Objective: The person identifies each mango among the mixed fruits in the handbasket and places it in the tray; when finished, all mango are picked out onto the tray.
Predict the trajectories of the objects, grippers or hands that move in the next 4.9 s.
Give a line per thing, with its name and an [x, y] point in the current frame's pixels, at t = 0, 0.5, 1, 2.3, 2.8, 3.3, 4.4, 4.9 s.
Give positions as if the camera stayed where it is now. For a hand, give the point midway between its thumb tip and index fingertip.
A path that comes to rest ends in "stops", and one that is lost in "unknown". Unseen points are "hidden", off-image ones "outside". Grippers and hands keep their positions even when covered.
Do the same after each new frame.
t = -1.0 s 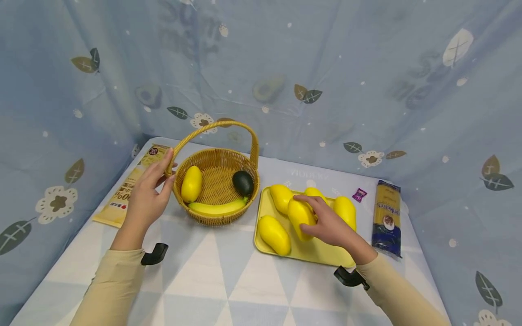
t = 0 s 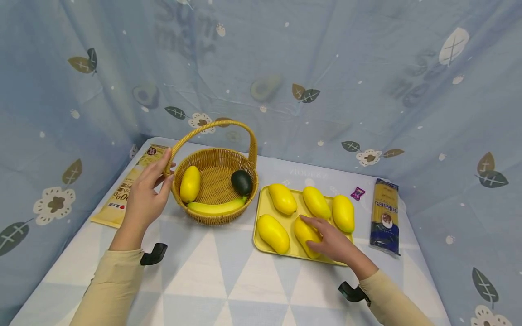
right hand: [301, 230] [299, 217] [267, 190] [194, 170] [184, 172] [183, 175] [186, 175] [193, 172]

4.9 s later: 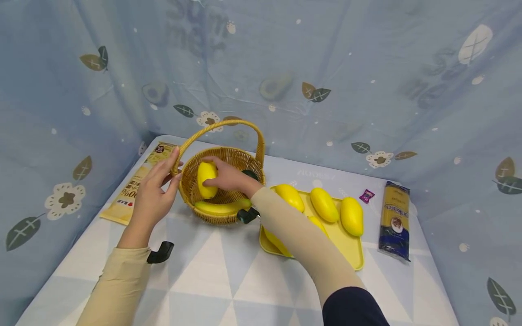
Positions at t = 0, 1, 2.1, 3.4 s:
yellow mango: [207, 180] [264, 191] [345, 238] hidden
right hand: [200, 171] [260, 184] [341, 231] unknown

